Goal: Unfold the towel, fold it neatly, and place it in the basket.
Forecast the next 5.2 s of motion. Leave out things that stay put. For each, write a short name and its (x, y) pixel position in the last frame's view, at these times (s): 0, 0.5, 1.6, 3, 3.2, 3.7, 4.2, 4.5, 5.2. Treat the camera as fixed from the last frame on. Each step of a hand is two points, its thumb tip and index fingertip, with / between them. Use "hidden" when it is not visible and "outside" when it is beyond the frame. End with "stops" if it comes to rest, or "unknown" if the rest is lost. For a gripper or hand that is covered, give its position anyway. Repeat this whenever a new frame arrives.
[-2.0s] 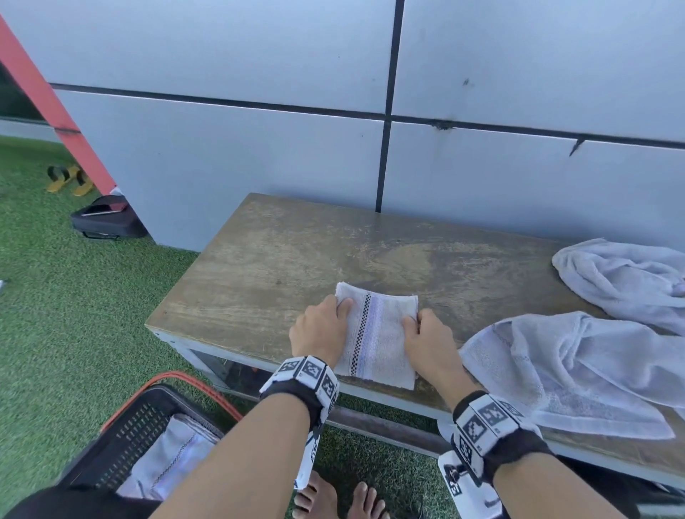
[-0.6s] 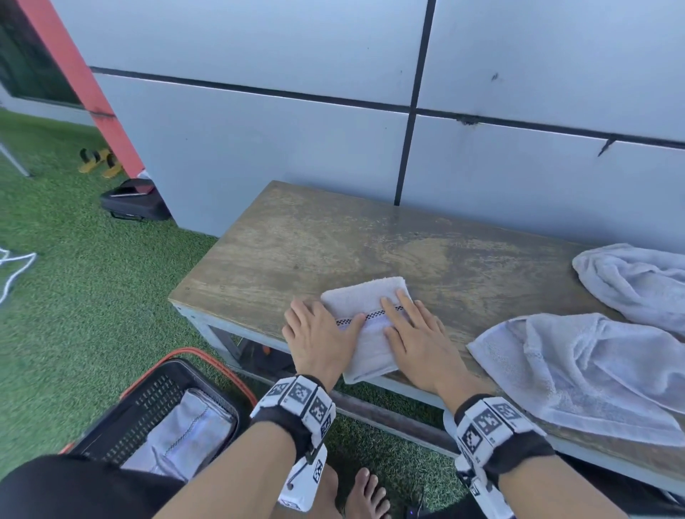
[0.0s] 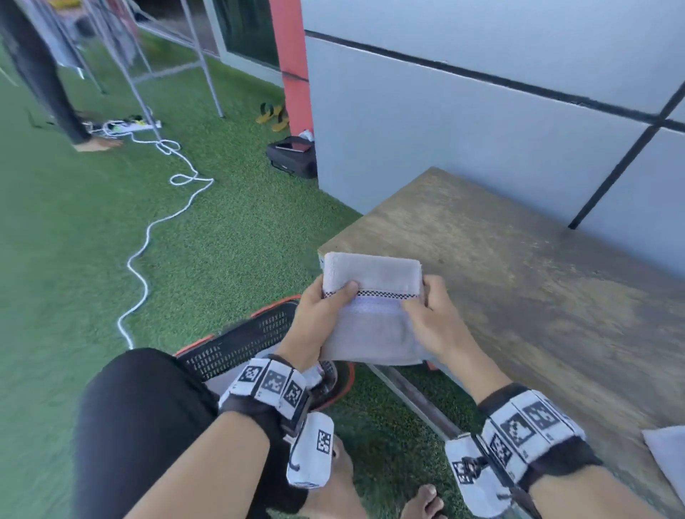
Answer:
white towel with checkered stripe: (371, 307) (260, 365) (294, 369) stops
white towel with checkered stripe: (669, 455) hidden hidden outside outside outside (659, 375) (609, 362) (612, 388)
left hand: (357, 286)/(353, 280) (233, 367)/(227, 362) (242, 322)/(246, 323) (669, 502)/outside (681, 516)/outside (604, 297)/(613, 308) (524, 267)/(527, 280) (531, 331)/(516, 341) (580, 357)/(563, 366)
right hand: (407, 297)/(410, 286) (274, 349)/(271, 342) (262, 323)/(260, 320) outside outside outside (576, 370)/(550, 373) (616, 385)/(597, 389) (628, 374)/(592, 363)

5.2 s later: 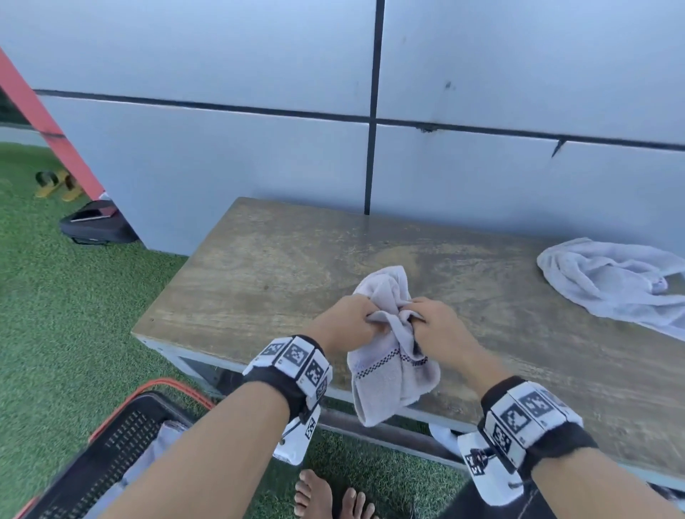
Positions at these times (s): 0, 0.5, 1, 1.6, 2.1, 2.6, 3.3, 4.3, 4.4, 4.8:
white towel with checkered stripe: (392, 345) (406, 144) (414, 144) (418, 163) (439, 188) (422, 244) (408, 319) (402, 335) (403, 333) (403, 312)
left hand: (380, 324)/(367, 340) (315, 104)/(328, 114) (331, 85)/(351, 82) (345, 116)/(358, 124) (354, 162)/(343, 175) (340, 238)/(332, 253) (324, 324)/(329, 334) (323, 314)/(307, 330) (325, 296)/(305, 313) (343, 224)/(337, 239)
right hand: (415, 320)/(394, 322) (517, 102)/(519, 112) (515, 102)/(489, 100) (517, 133)/(506, 114) (534, 172)/(531, 192) (513, 274)/(508, 277) (502, 361)/(487, 368) (496, 353)/(511, 372) (499, 337)/(513, 356) (486, 249)/(498, 262)

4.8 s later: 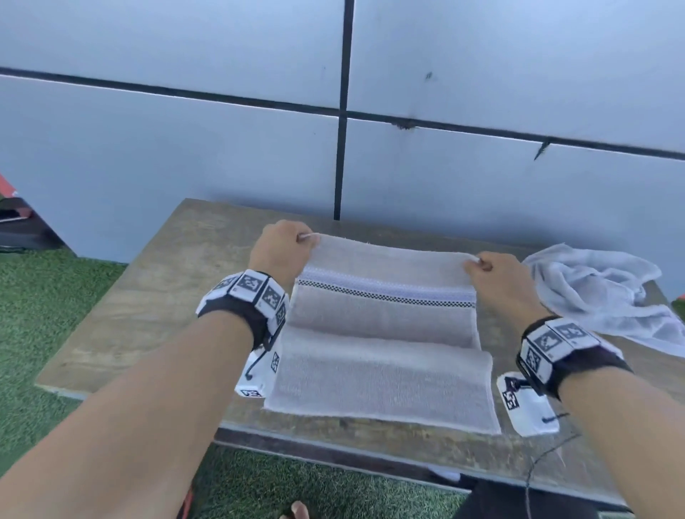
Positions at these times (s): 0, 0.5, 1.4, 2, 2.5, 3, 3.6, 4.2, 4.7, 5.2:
white towel with checkered stripe: (383, 337) (384, 342) (384, 382) (408, 396) (409, 402) (411, 413) (411, 416) (416, 420) (400, 393) (387, 387)
left hand: (312, 235)/(304, 253) (319, 252)/(312, 257) (302, 289)/(295, 293) (424, 321)/(428, 316) (421, 323)/(432, 324) (415, 318)/(419, 323) (419, 316)/(413, 324) (429, 328)/(420, 337) (339, 312)/(333, 322) (278, 303)/(273, 337)
right hand: (472, 262)/(487, 278) (453, 268)/(456, 269) (445, 306)/(448, 306) (448, 327)/(437, 315) (435, 321)/(429, 312) (437, 315)/(433, 310) (440, 316)/(434, 311) (440, 314)/(435, 308) (504, 262)/(499, 254) (500, 260)/(489, 252)

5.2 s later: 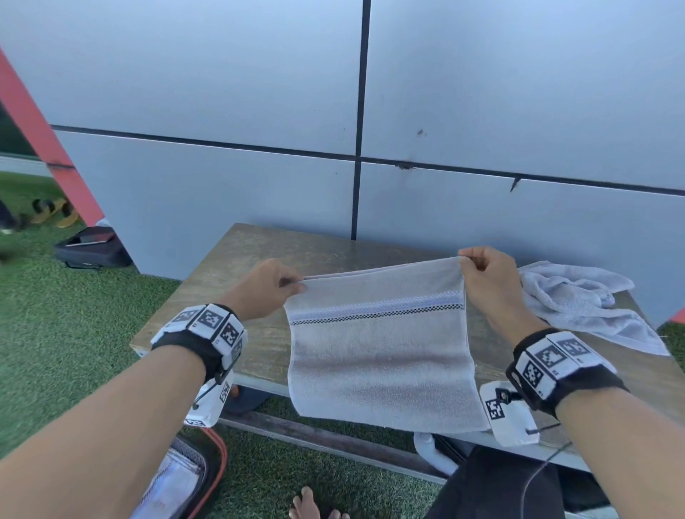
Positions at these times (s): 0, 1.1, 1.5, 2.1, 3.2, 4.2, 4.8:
white towel with checkered stripe: (382, 348) (347, 180) (343, 335) (343, 327) (345, 319) (352, 348) (344, 328)
left hand: (306, 284)/(302, 303) (237, 149)/(247, 144) (268, 381)/(270, 374) (274, 326)/(272, 331) (278, 291)/(270, 293) (276, 310)/(274, 310) (266, 360)/(270, 345)
right hand: (467, 258)/(460, 253) (468, 146)/(458, 145) (432, 351)/(426, 357) (427, 308)/(416, 309) (408, 282)/(402, 288) (422, 307)/(420, 313) (436, 342)/(420, 332)

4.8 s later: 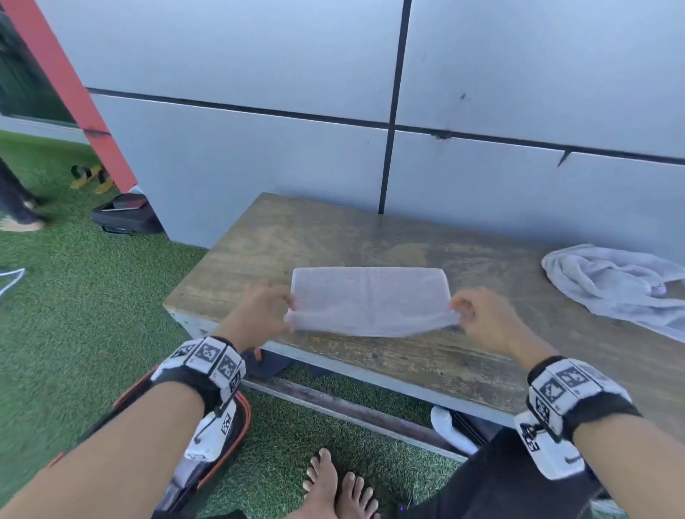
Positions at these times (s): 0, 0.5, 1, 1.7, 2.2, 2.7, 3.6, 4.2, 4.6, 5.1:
white towel with checkered stripe: (370, 301) (369, 304) (370, 310) (370, 310) (370, 311) (367, 309) (379, 315) (382, 308) (383, 322) (394, 324)
left hand: (292, 327)/(296, 312) (307, 310)/(280, 329) (290, 318)/(274, 331) (368, 303)/(364, 277) (347, 297)/(339, 272) (340, 297)/(326, 273) (298, 360)/(346, 322) (363, 317)/(353, 325) (359, 337)/(330, 354) (371, 292)/(357, 311)
right hand: (465, 321)/(449, 310) (452, 316)/(464, 329) (445, 341)/(475, 340) (377, 304)/(381, 279) (385, 309)/(404, 280) (385, 310)/(401, 297) (420, 355)/(402, 308) (387, 375)/(384, 326) (403, 335)/(398, 344) (414, 310)/(417, 327)

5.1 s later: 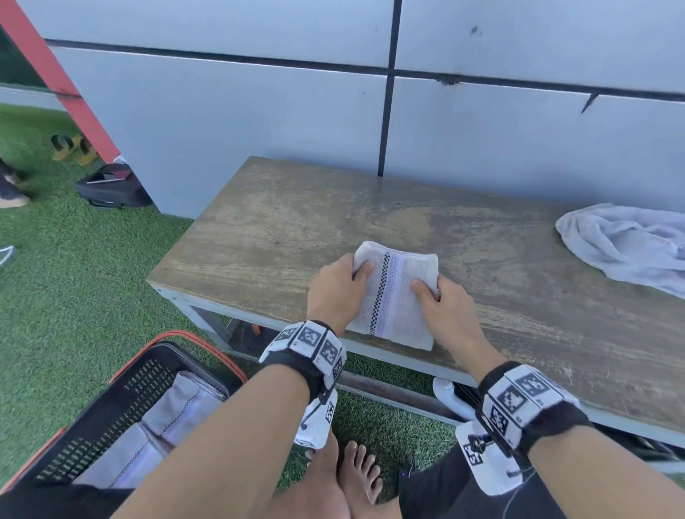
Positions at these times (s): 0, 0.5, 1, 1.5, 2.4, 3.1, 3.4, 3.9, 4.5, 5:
white towel with checkered stripe: (394, 295) (400, 294) (397, 293) (393, 291) (353, 298) (165, 332) (130, 385) (167, 411) (166, 405) (140, 392)
left hand: (369, 261)/(354, 283) (369, 253)/(355, 274) (356, 248)/(344, 255) (387, 281)/(380, 252) (342, 294)/(345, 293) (154, 331)/(138, 336) (119, 393)/(101, 410) (153, 436)/(158, 423) (146, 402)/(149, 401) (129, 297)/(134, 293)
right hand: (415, 279)/(419, 298) (424, 273)/(436, 300) (429, 267)/(436, 294) (400, 288)/(400, 260) (375, 293)/(385, 291) (205, 307)/(212, 303) (151, 360)/(155, 337) (175, 393)/(170, 388) (158, 387)/(167, 373) (148, 288)/(147, 299)

